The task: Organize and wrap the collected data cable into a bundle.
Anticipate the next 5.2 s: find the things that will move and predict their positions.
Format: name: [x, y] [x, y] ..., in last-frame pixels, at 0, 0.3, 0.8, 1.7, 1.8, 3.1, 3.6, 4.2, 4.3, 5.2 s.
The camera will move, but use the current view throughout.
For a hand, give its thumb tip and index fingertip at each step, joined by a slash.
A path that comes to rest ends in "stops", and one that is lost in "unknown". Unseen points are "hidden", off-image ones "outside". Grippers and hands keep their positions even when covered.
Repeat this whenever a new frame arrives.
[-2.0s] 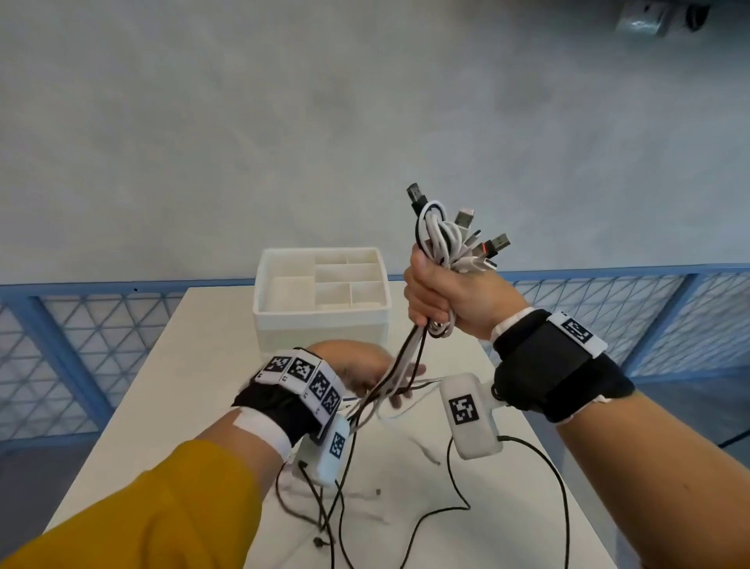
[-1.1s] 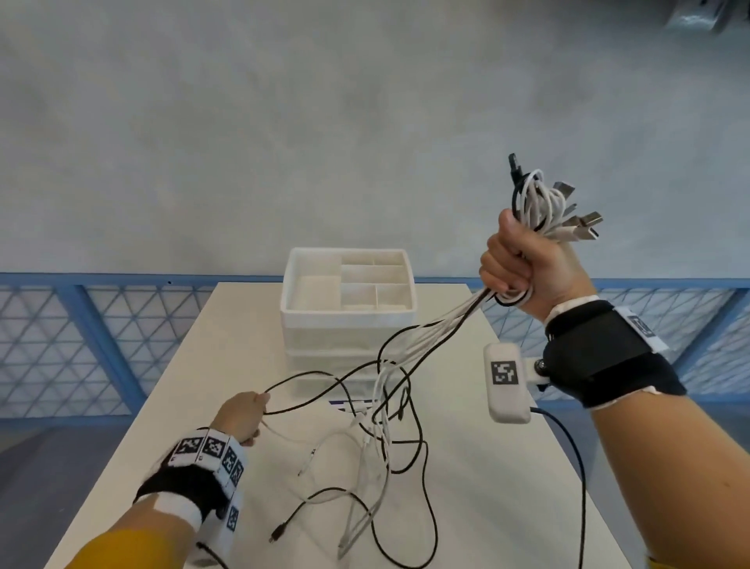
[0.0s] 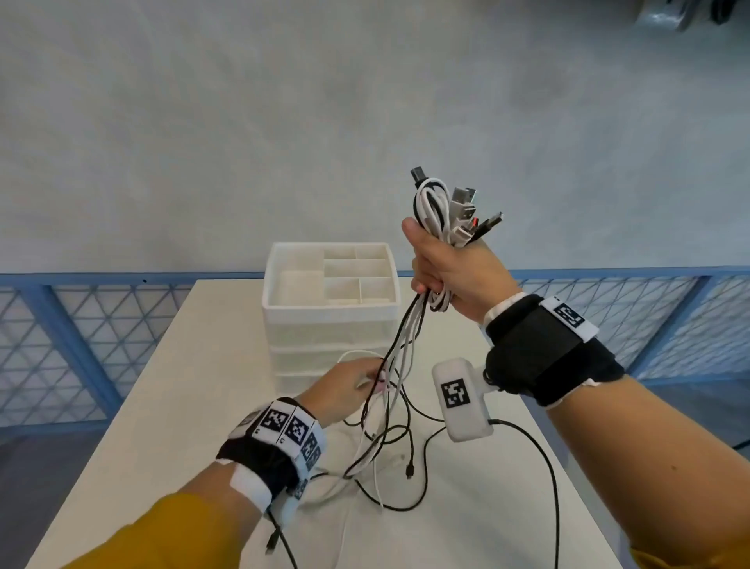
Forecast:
bundle of black and white data cables: [436, 246] [439, 256] [447, 274] [467, 247] [485, 247] [501, 222] [456, 214] [479, 201] [465, 202] [468, 234]
left hand: [381, 380]/[393, 381] [368, 357]/[373, 366] [277, 336]/[281, 335] [352, 371]/[358, 369] [308, 367]/[323, 362] [267, 428]/[259, 446] [401, 359]/[390, 349] [278, 380]/[275, 365] [339, 342]/[337, 319] [289, 336]/[302, 336]
right hand: [403, 223]/[433, 245] [405, 244]/[430, 259] [416, 256]/[434, 272] [438, 226]/[445, 236] [457, 233]/[465, 243] [474, 204]/[484, 215] [423, 193]/[442, 212] [447, 181]/[466, 200] [432, 183]/[451, 203] [439, 221]/[454, 236]

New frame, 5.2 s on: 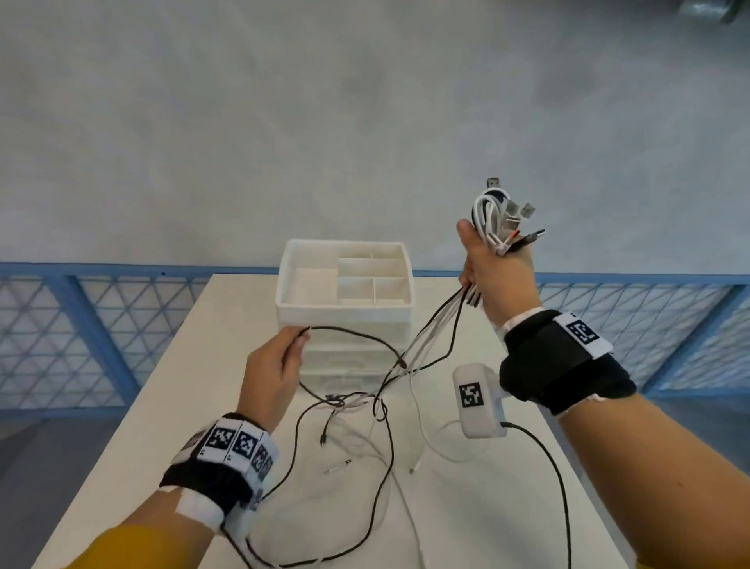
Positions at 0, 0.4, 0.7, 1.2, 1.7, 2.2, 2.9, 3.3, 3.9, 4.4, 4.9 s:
bundle of black and white data cables: [490, 237] [504, 209] [469, 231] [434, 329] [450, 307] [408, 321] [475, 262] [487, 263] [428, 351] [444, 330] [417, 337]
left hand: [301, 336]/[314, 336] [308, 385]/[308, 367] [450, 338]/[447, 334] [402, 324]/[407, 341] [366, 331]/[366, 352] [394, 347]/[409, 358] [375, 398]/[389, 359] [429, 384]/[426, 396] [419, 359]/[425, 347] [376, 329]/[370, 349] [388, 308]/[400, 299]
right hand: [460, 223]/[475, 239] [470, 191]/[489, 210] [434, 220]/[454, 249] [403, 347]/[403, 329] [422, 301]/[432, 314] [368, 336]/[379, 321] [438, 256]/[455, 270] [443, 266]/[474, 276] [397, 379]/[390, 343] [416, 349]/[420, 330] [391, 354]/[384, 321]

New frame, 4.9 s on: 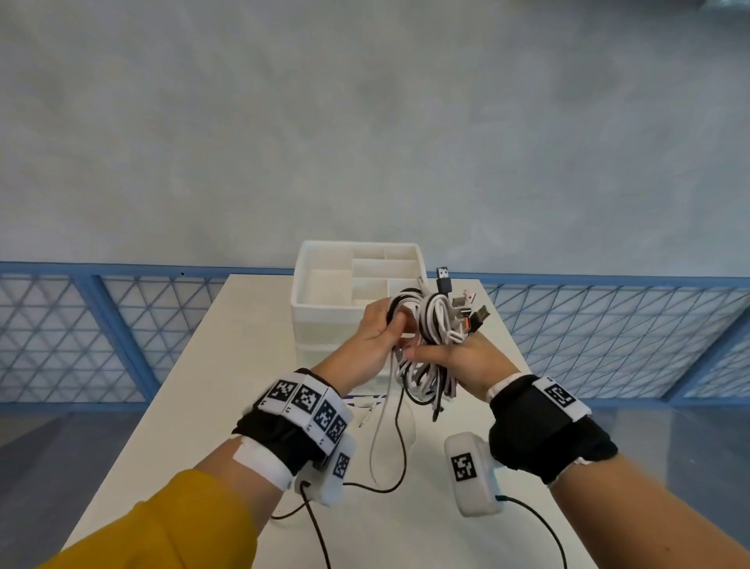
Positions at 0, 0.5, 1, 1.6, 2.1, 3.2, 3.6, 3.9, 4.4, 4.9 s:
bundle of black and white data cables: [431, 338] [432, 324] [484, 321] [430, 349] [450, 315] [434, 347] [444, 338] [495, 317] [456, 368] [457, 362]
left hand: [402, 309]/[414, 300] [424, 339]/[448, 347] [367, 384]/[366, 403] [404, 299]/[413, 324] [412, 349]/[429, 373] [417, 297]/[404, 326] [418, 329]/[413, 332] [395, 403]/[389, 418] [432, 345]/[434, 354] [393, 318]/[390, 344]
right hand: [405, 354]/[397, 321] [404, 342]/[402, 325] [454, 338]/[456, 310] [395, 360]/[392, 332] [416, 323]/[417, 316] [400, 361]/[399, 338] [409, 352]/[411, 335] [461, 333]/[460, 312] [421, 385]/[414, 355] [425, 376]/[423, 348]

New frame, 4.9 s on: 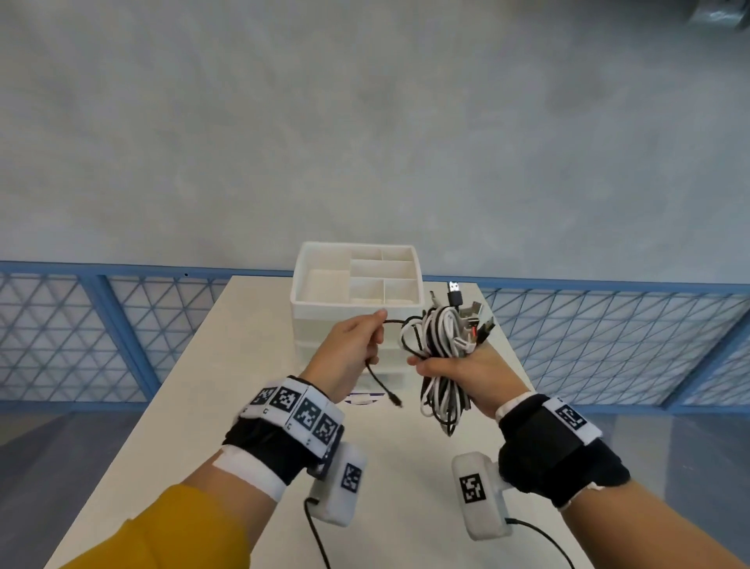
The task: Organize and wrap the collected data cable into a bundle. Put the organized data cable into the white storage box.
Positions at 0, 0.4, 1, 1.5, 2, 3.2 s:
bundle of black and white data cables: [445, 354] [415, 357] [451, 347] [413, 314] [339, 348] [368, 352]
translucent white storage box drawer: [321, 330] [321, 330] [321, 330] [352, 354] [324, 376] [324, 376]
left hand: [386, 312]/[382, 336] [398, 315]/[403, 314] [354, 345]/[354, 341] [356, 384]/[360, 369] [355, 410]/[357, 394] [372, 392]/[366, 327]
right hand: [415, 367]/[414, 341] [389, 368]/[393, 336] [429, 353]/[440, 334] [396, 333]/[391, 308] [342, 368]/[331, 341] [375, 397]/[358, 348]

